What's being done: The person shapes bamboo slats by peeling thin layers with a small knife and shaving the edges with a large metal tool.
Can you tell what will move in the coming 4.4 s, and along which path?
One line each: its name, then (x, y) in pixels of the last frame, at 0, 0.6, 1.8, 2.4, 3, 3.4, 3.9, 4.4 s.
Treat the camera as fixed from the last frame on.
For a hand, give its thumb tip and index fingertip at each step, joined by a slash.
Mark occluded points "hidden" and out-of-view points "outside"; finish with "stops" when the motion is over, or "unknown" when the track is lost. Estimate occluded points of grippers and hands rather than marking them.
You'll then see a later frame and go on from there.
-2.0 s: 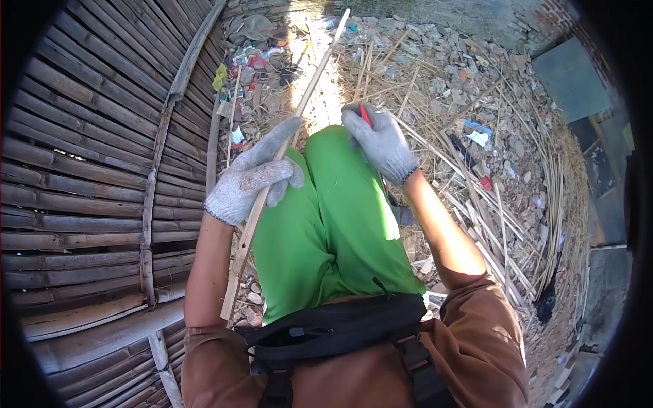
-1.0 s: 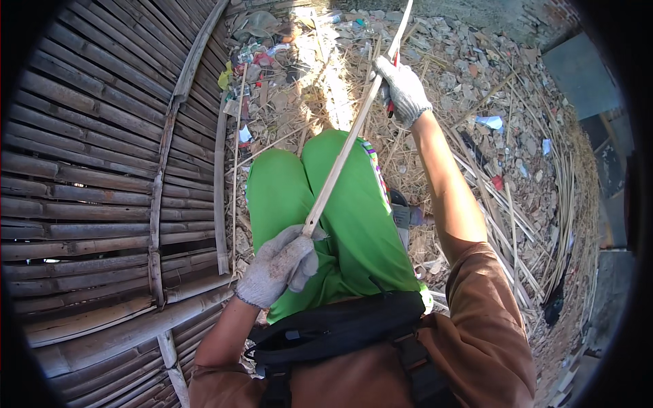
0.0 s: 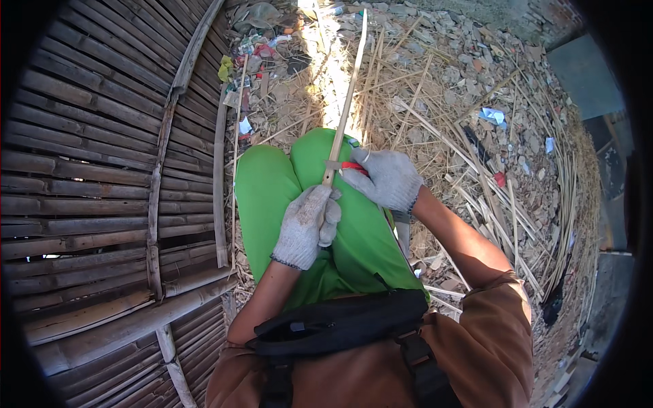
long bamboo slat: (345, 112) (336, 118) (311, 103) (288, 93) (330, 102) (331, 97) (335, 97) (352, 102)
small red utility knife: (351, 166) (346, 170) (336, 148) (332, 101) (351, 150) (347, 149) (348, 146) (365, 118)
left hand: (323, 188)/(336, 197) (321, 207)/(332, 216) (311, 168)/(316, 172) (289, 147)/(304, 143) (328, 159)/(336, 162) (326, 156)/(331, 164) (328, 159)/(339, 165) (331, 171)/(342, 178)
right hand: (348, 175)/(361, 166) (337, 181)/(358, 173) (338, 156)/(343, 144) (339, 125)/(333, 118) (346, 151)/(359, 148) (341, 147)/(358, 149) (348, 147)/(360, 146) (362, 119)/(373, 121)

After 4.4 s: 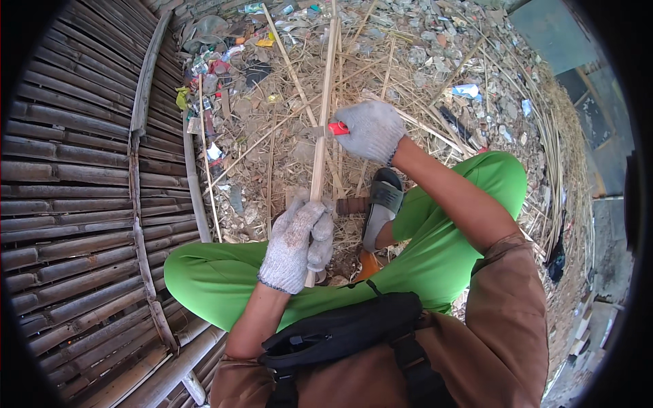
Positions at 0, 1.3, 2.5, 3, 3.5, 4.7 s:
long bamboo slat: (323, 120) (301, 135) (303, 137) (334, 149) (314, 147) (317, 146)
small red utility knife: (339, 129) (318, 149) (319, 151) (368, 90) (331, 150) (324, 176)
left hand: (316, 203)/(328, 206) (285, 235)/(300, 238) (293, 232)/(308, 234) (296, 278)/(309, 280) (304, 231)/(311, 232) (310, 235)/(312, 237)
right hand: (337, 131)/(348, 130) (324, 144)/(336, 143) (319, 149)/(333, 146) (360, 86)/(371, 92) (333, 137)/(349, 139) (331, 171)/(340, 168)

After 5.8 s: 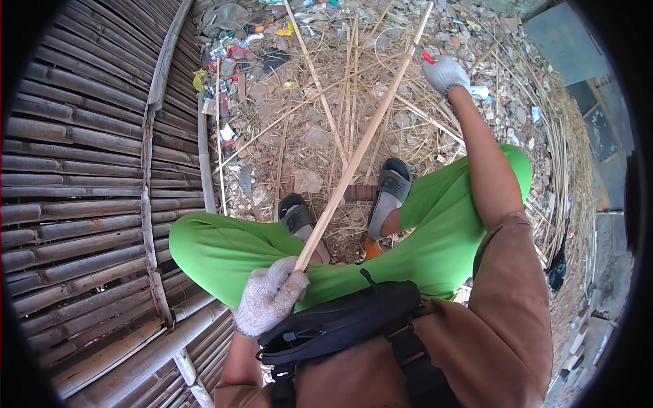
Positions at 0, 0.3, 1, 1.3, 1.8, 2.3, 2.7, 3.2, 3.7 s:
long bamboo slat: (366, 138) (268, 123) (242, 119) (248, 116) (252, 125) (227, 133) (257, 122) (284, 117) (269, 114)
small red utility knife: (428, 58) (492, 25) (425, 238) stops
brown machete sheath: (361, 193) (361, 193) (361, 193) (361, 193) (361, 193) (361, 193) (421, 211) (416, 205) (402, 202)
left hand: (302, 274)/(304, 267) (265, 245)/(273, 240) (257, 236)/(262, 230) (264, 239)/(269, 230) (267, 240)/(271, 232) (245, 246)/(249, 237) (265, 232)/(270, 225) (280, 225)/(284, 219) (270, 226)/(275, 219)
right hand: (426, 62)/(434, 67) (470, 27)/(479, 44) (422, 195)/(426, 183) (428, 197)/(427, 186) (437, 207)/(439, 201) (440, 206)/(442, 208) (426, 221)/(435, 209) (432, 221)/(438, 210) (434, 215)/(444, 207)

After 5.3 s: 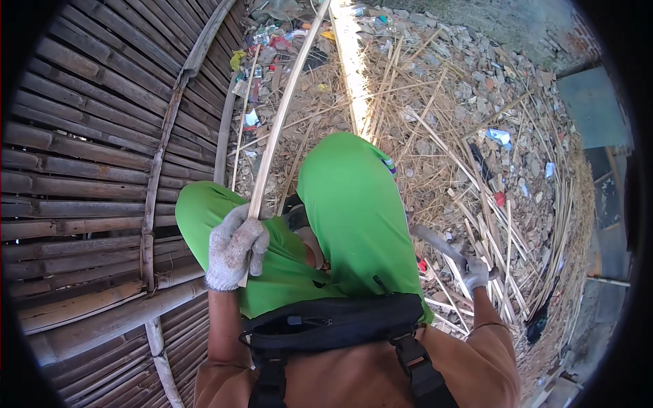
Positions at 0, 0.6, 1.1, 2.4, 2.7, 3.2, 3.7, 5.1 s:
long bamboo slat: (280, 117) (337, 109) (317, 110) (363, 110) (378, 112) (344, 115) (344, 161) (298, 134)
machete with wooden handle: (449, 251) (488, 69) (323, 143) (391, 66) (408, 61) (330, 155) (350, 137) (285, 148)
left hand: (256, 218)/(266, 211) (315, 177)/(333, 168) (310, 184)/(322, 185) (318, 212)/(328, 217) (327, 215)/(332, 221) (321, 198)/(317, 202) (279, 211)/(299, 195) (201, 178)/(219, 156)
right hand: (463, 266)/(466, 259) (495, 103)/(498, 93) (360, 144)/(370, 139) (427, 80)/(435, 80) (438, 85)/(442, 86) (367, 154)/(375, 150) (376, 150)/(383, 150) (326, 167)/(334, 169)

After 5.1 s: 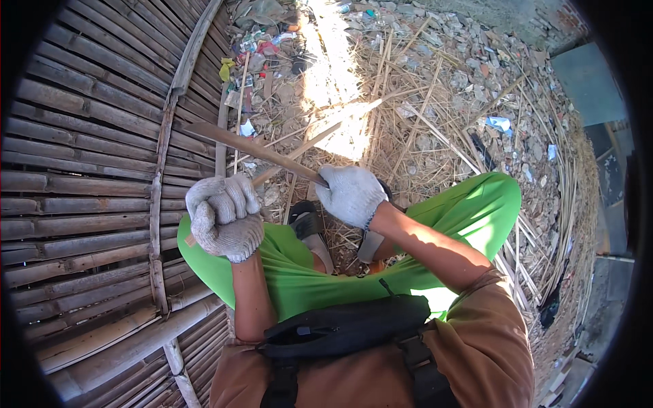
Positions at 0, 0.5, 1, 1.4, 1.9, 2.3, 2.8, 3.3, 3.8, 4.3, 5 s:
long bamboo slat: (294, 156) (292, 144) (290, 147) (290, 148) (287, 146) (288, 147) (290, 146) (291, 144) (289, 146) (281, 148) (285, 150)
machete with wooden handle: (284, 162) (360, 125) (289, 162) (292, 164) (288, 164) (281, 167) (275, 170) (259, 178) (285, 169) (264, 179) (249, 181)
left hand: (200, 214)/(216, 189) (153, 199)/(154, 177) (155, 217)/(170, 189) (170, 215)/(158, 182) (175, 212)/(150, 180) (178, 211)/(149, 178) (181, 208)/(152, 176) (182, 205)/(155, 175) (184, 202)/(166, 170) (176, 199)/(150, 180) (257, 167)/(253, 142)
right hand: (327, 178)/(336, 178) (373, 149)/(377, 147) (300, 180)/(304, 193) (302, 179)/(303, 195) (299, 178)/(305, 195) (292, 181)/(298, 197) (287, 187)/(290, 203) (271, 196)/(274, 213) (289, 193)/(289, 193) (279, 197)/(279, 210) (267, 198)/(266, 217)

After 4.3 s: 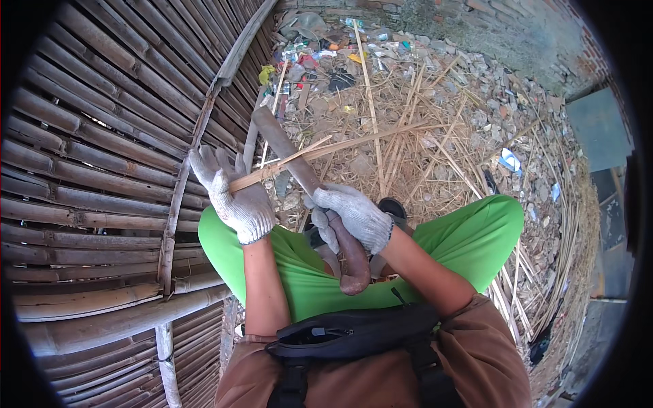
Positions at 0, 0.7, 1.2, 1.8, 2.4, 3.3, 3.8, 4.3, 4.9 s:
long bamboo slat: (326, 150) (320, 157) (344, 149) (328, 152) (341, 163) (355, 155) (353, 154) (323, 158) (326, 159)
machete with wooden handle: (305, 175) (289, 176) (321, 169) (295, 172) (279, 190) (260, 149) (280, 143) (338, 94) (352, 163)
short bamboo sliver: hidden hidden hidden hidden hidden hidden (326, 152) (369, 106) hidden
left hand: (222, 176)/(191, 155) (293, 167)/(291, 144) (337, 161)/(338, 150) (329, 155)/(332, 147) (349, 162)/(353, 154) (334, 155)/(339, 147) (335, 169)/(340, 161) (217, 172)/(216, 151) (218, 178)/(237, 145)
right hand: (317, 194)/(313, 207) (303, 195)/(299, 212) (329, 190)/(326, 207) (309, 189)/(309, 203) (287, 200)/(290, 222) (270, 166)/(286, 161) (271, 172)/(272, 173) (334, 123)/(341, 118) (363, 190)/(367, 168)

